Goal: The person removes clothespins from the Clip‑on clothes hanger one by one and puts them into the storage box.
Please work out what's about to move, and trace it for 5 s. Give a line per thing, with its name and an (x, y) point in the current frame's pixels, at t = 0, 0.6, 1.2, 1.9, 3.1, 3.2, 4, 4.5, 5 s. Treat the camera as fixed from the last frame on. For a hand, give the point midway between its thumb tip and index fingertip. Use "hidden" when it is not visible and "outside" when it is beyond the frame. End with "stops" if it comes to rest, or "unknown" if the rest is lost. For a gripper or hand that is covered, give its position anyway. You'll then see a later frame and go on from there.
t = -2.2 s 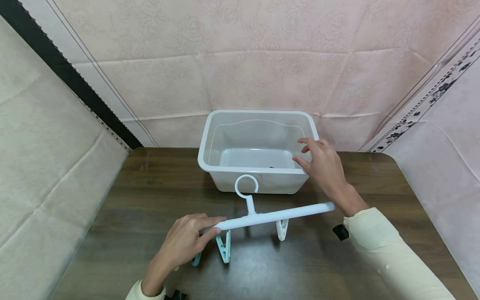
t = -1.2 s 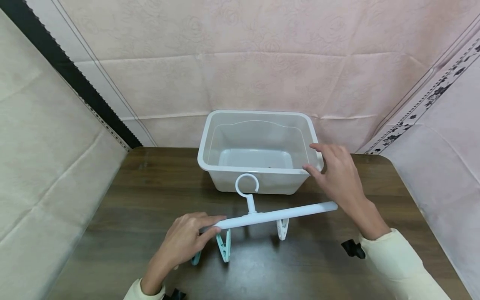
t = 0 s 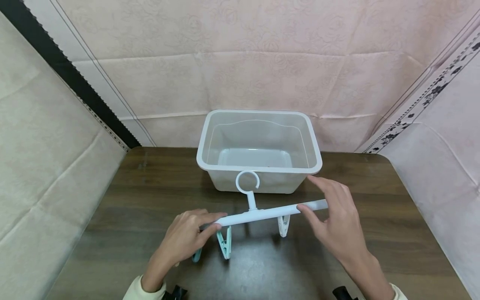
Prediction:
white clothespin: (283, 226) (283, 226) (281, 224) (285, 222) (286, 223) (287, 223) (293, 224) (294, 224) (296, 220)
right hand: (302, 190) (302, 204) (305, 213) (301, 220) (282, 225) (283, 226) (286, 224) (287, 226) (296, 223)

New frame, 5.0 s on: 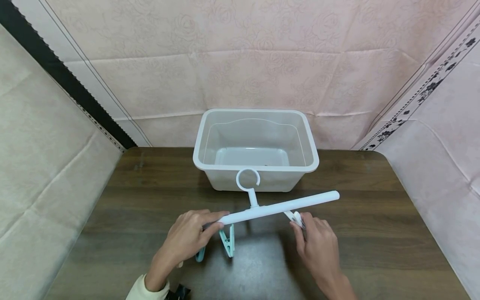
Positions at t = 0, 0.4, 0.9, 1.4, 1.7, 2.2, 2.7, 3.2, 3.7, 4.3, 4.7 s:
white clothespin: (295, 218) (295, 218) (297, 219) (301, 222) (300, 227) (308, 197) (307, 172) (303, 158) (299, 149) (294, 146) (286, 152)
right hand: (294, 221) (295, 220) (294, 220) (299, 220) (299, 223) (308, 194) (307, 172) (302, 156) (298, 146) (292, 144) (293, 143)

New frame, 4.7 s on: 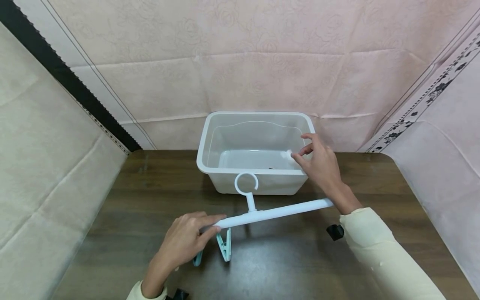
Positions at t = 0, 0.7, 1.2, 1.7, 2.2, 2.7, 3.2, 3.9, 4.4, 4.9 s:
pale blue clip-on clothes hanger: (253, 217) (253, 217) (252, 217) (254, 217) (255, 218) (258, 219) (259, 222) (261, 225) stops
white clothespin: (289, 155) (275, 165) stops
right hand: (296, 145) (297, 145) (303, 145) (299, 157) (294, 177) (292, 193) (288, 211) (289, 216) (291, 223) (293, 224)

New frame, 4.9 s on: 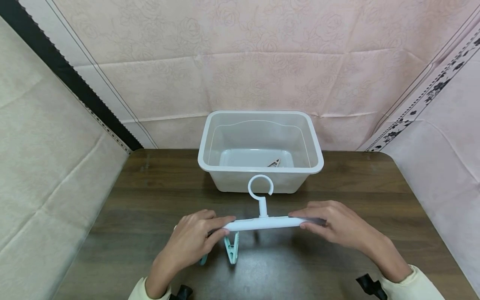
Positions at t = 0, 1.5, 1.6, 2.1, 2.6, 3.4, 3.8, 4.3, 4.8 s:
pale blue clip-on clothes hanger: (264, 223) (277, 219) (279, 218) (288, 214) (297, 211) (301, 207) stops
pale yellow clothespin: hidden hidden hidden (201, 225) (210, 218) stops
left hand: (231, 226) (226, 214) (225, 212) (213, 197) (205, 194) (207, 202) (207, 205) (210, 206) (214, 208)
right hand: (293, 221) (307, 219) (309, 218) (316, 217) (327, 218) (331, 214) stops

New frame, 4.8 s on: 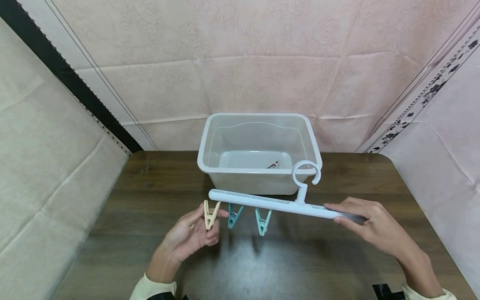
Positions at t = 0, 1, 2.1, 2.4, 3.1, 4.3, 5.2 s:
pale yellow clothespin: (210, 217) (211, 211) (214, 209) (212, 210) (202, 210) (206, 174) (223, 152)
left hand: (214, 209) (212, 218) (217, 213) (215, 215) (205, 212) (208, 177) (224, 156)

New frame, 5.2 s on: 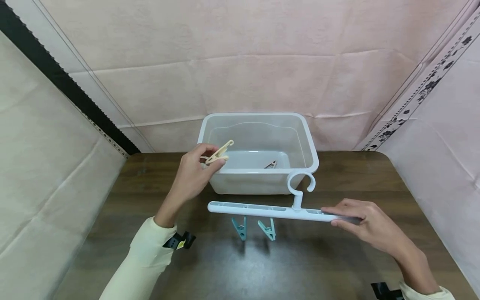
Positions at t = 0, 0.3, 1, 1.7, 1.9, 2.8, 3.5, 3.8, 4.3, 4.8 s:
pale yellow clothespin: (219, 153) (228, 146) (231, 146) (235, 166) hidden hidden hidden hidden hidden hidden
left hand: (221, 157) (230, 149) (234, 147) (231, 147) (230, 147) (229, 152) (230, 173) (225, 183) (203, 193) (207, 211)

